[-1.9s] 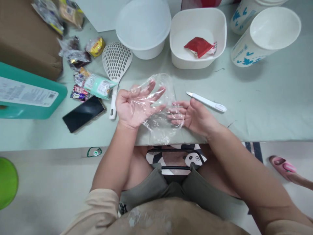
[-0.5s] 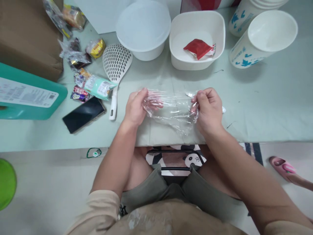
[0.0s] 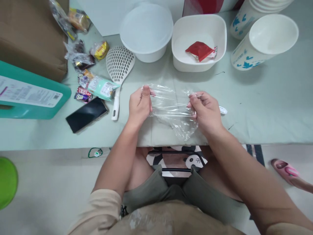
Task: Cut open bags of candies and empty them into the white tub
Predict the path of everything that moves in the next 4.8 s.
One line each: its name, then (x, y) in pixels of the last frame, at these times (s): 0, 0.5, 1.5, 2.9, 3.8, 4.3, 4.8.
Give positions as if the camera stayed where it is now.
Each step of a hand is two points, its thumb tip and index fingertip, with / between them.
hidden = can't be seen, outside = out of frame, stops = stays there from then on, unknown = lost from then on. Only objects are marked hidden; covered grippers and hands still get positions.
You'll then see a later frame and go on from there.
clear plastic film: (172, 110) (179, 108) (178, 106) (175, 100) (175, 102) (174, 122) (167, 107)
left hand: (149, 82)/(154, 97) (163, 96)/(160, 100) (157, 86)/(164, 91) (162, 100)/(156, 87) (157, 103)/(155, 102) (168, 117)/(160, 105) (165, 98)/(154, 92)
right hand: (185, 95)/(189, 100) (201, 87)/(201, 95) (183, 103)/(189, 102) (192, 104)/(193, 94) (195, 103)/(196, 105) (189, 107)/(188, 102) (177, 122)/(182, 129)

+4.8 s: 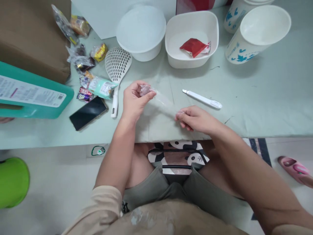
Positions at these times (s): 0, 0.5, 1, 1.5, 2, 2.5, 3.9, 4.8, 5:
clear plastic film: (161, 102) (177, 100) (173, 108) (178, 98) hidden hidden hidden hidden hidden
left hand: (159, 93)/(148, 88) (172, 110)/(169, 109) (174, 104)/(168, 99) (180, 104)/(179, 103) (174, 98)/(176, 107) (185, 103)/(188, 107) (185, 106)/(185, 111) (183, 100)/(184, 106) (183, 102)/(184, 106)
right hand: (172, 117)/(177, 124) (181, 98)/(177, 98) (170, 114)/(168, 121) (177, 101)/(177, 110) (174, 105)/(165, 100) (255, 31)/(251, 24) outside outside outside

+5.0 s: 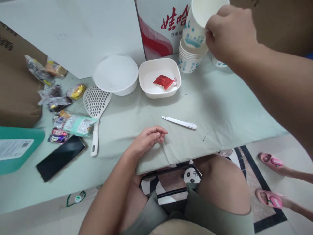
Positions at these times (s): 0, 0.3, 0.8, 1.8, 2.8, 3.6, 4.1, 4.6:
white paper cup with blue print: (203, 21) (215, 51) (203, 80) stops
white utility knife: (179, 122) (179, 122) (179, 122) hidden (172, 120) (159, 121) (154, 127) (151, 133)
mint green snack packet: (79, 125) (79, 125) (79, 125) (81, 129) (143, 122) (151, 120) (143, 117) (131, 114)
clear plastic snack wrap: (75, 123) (75, 123) (75, 123) (82, 127) (140, 116) (149, 114) (141, 111) (128, 109)
left hand: (163, 134)/(166, 135) (164, 136)/(166, 135) (159, 134)/(163, 134) (30, 152)/(40, 167) (138, 117)/(146, 110) (143, 116)/(149, 110) (134, 113)/(139, 105) (116, 111)/(129, 103)
right hand: (211, 30)/(210, 27) (219, 72)/(213, 71) (197, 110)/(194, 105) (81, 140)/(79, 123) (173, 126)/(174, 121) (162, 128)/(159, 119) (157, 134)/(151, 125) (156, 141)/(147, 132)

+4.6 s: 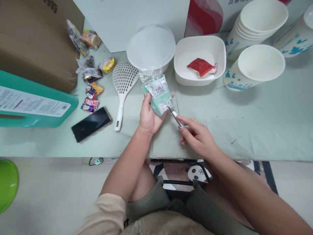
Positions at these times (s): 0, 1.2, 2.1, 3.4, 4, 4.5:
white utility knife: (177, 119) hidden hidden (203, 115) stops
mint green snack packet: (159, 95) (182, 124) (190, 117) (186, 119) (188, 120) (186, 117)
yellow snack packet: hidden hidden (189, 115) (184, 125) (184, 127) (187, 120)
clear plastic snack wrap: (156, 89) (188, 120) (197, 124) (189, 117) (191, 116) (187, 110)
left hand: (147, 88)/(159, 83) (179, 117)/(183, 114) (182, 119)/(177, 113) (181, 106)/(190, 107) (185, 111)/(190, 102) (172, 102)/(181, 96)
right hand: (181, 129)/(172, 118) (200, 116)/(203, 108) (195, 121)/(197, 115) (202, 115)/(204, 116) (191, 121)/(191, 126) (185, 139)/(179, 140)

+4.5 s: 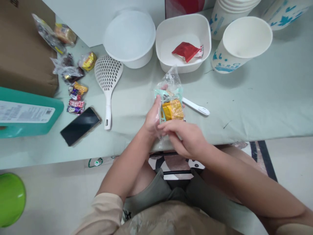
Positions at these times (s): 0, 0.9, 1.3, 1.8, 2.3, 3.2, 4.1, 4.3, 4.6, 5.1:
mint green snack packet: (170, 106) (178, 100) (182, 108) (187, 101) (201, 89) (200, 90) (183, 42) stops
yellow snack packet: (173, 110) (184, 104) (185, 103) (187, 102) (189, 101) (183, 104) (167, 54) stops
clear plastic snack wrap: (170, 99) (172, 98) (165, 112) (147, 104) (153, 99) (139, 104) (152, 121) (166, 121) (181, 104) (175, 107)
left hand: (158, 93)/(168, 86) (158, 97)/(158, 100) (156, 97)/(165, 99) (119, 90)/(128, 92) (121, 91)/(124, 100) (107, 88)/(111, 96) (151, 100)/(153, 105) (150, 98)/(154, 103) (163, 98)/(168, 99) (159, 96)/(166, 100)
right hand: (171, 129)/(164, 131) (175, 112)/(189, 93) (178, 106)/(172, 101) (189, 109)/(172, 102) (197, 100)/(177, 92) (197, 100)/(189, 89) (164, 122)/(170, 95) (178, 108)/(177, 111) (200, 89)/(194, 96) (210, 83)/(198, 94)

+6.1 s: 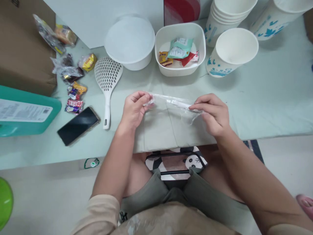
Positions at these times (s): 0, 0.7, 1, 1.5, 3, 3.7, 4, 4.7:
clear plastic snack wrap: (172, 106) (172, 105) (169, 103) (168, 105) (174, 114) (175, 124) (175, 122) (174, 110)
left hand: (149, 92)/(147, 98) (152, 97)/(148, 96) (149, 97)/(143, 94) (152, 101)/(149, 97) (169, 115)/(164, 115) (176, 118)/(180, 119) (178, 118)/(180, 117) (174, 110)/(176, 105)
right hand: (201, 111)/(188, 113) (191, 108)/(192, 102) (190, 107)/(194, 104) (186, 108)/(187, 107) (180, 118)/(180, 121) (174, 126)/(180, 139) (168, 128)/(173, 140) (177, 113)/(172, 108)

